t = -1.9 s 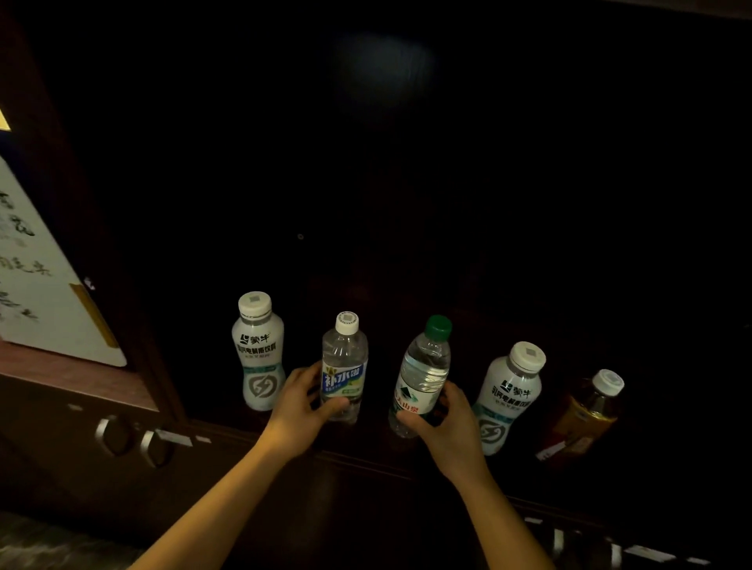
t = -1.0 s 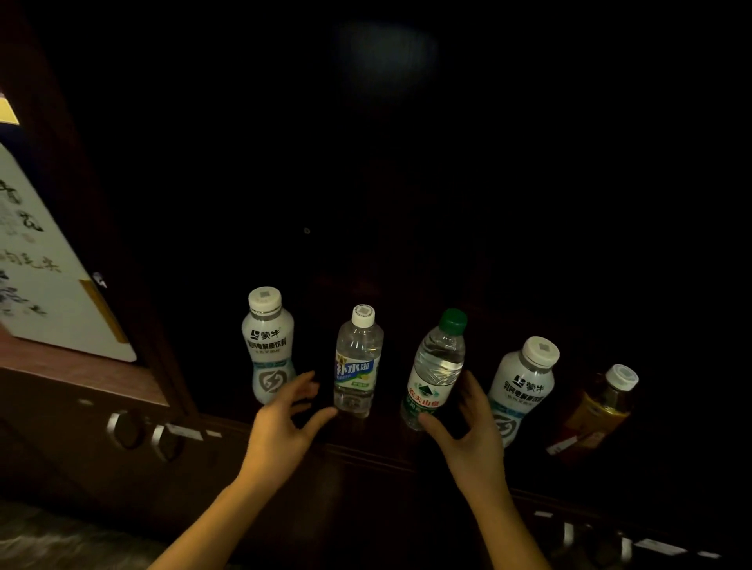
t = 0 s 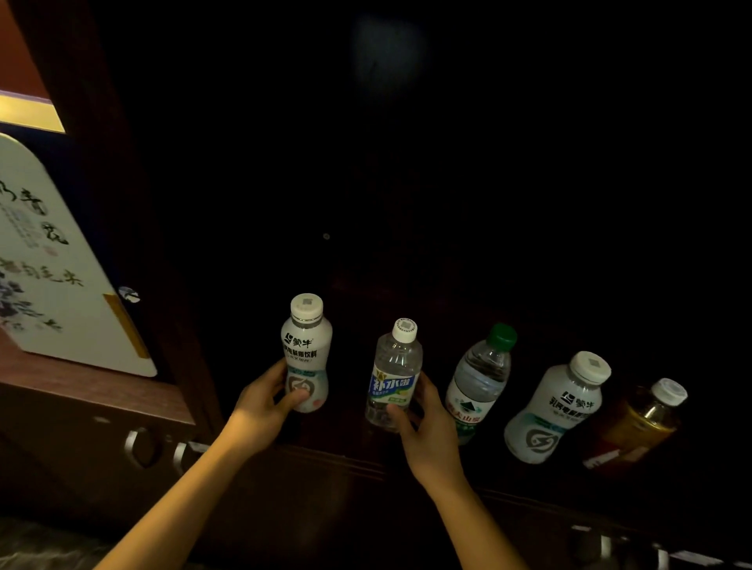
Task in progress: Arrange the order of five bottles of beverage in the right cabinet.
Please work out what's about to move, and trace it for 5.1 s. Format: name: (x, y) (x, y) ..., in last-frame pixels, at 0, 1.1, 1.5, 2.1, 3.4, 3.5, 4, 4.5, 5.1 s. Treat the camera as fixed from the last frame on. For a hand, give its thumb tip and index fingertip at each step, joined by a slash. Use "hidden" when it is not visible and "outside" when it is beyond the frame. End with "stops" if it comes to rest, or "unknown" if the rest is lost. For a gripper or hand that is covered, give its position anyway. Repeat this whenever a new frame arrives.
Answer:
white Mengniu drink bottle: (307, 354) (350, 357) stops
green-capped water bottle: (479, 383) (479, 383) (474, 385) (441, 376) stops
white Mengniu drink bottle: (556, 408) (556, 408) (556, 408) (556, 408) (481, 389) stops
amber tea bottle: (633, 429) (633, 429) (633, 429) (633, 429) (633, 429) (633, 429) (633, 429) (574, 417) (533, 410)
left hand: (304, 393)/(300, 358) (347, 396)/(339, 359) (346, 398)/(340, 360) (346, 396)/(338, 361) (345, 397)/(336, 361) (344, 397)/(336, 361) (341, 399)/(336, 366) stops
right hand: (388, 406)/(411, 367) (404, 432)/(418, 410) (457, 425)/(482, 390) (434, 427)/(460, 380) (470, 424)/(492, 389) (478, 431)/(501, 398) (613, 461)/(672, 449) (549, 440)/(579, 411) (508, 441)/(548, 404)

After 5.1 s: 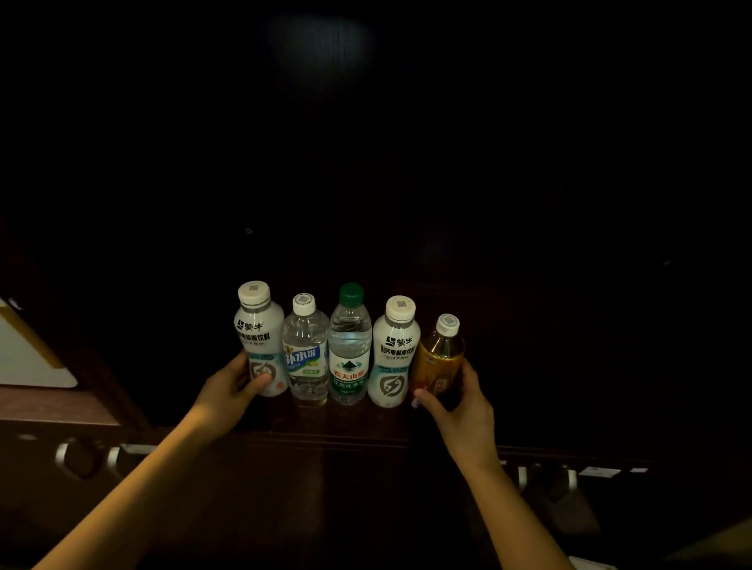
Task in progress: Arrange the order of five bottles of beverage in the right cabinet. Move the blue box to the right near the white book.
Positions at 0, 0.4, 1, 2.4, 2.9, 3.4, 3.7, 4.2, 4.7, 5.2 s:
left hand: (267, 378)/(263, 351) (245, 382)/(231, 357) (148, 413)/(152, 406) outside outside outside outside outside outside outside
right hand: (416, 393)/(454, 356) (463, 398)/(469, 380) (305, 373)/(309, 375) outside outside outside outside outside outside outside

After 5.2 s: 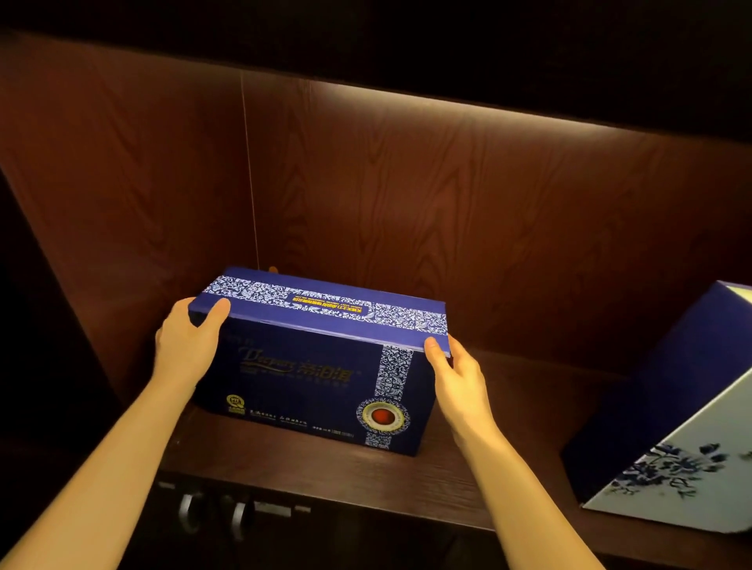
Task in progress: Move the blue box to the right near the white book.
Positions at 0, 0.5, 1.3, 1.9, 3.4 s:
blue tea gift box: (320, 358) (316, 361) (394, 387) (451, 406) (470, 412)
left hand: (221, 300)/(204, 300) (217, 307)/(199, 307) (308, 337)/(278, 332) (379, 357)/(345, 348) (419, 367)/(376, 356)
right hand: (428, 338)/(426, 331) (433, 340)/(426, 332) (537, 371)/(525, 360) (622, 401)/(603, 384) outside

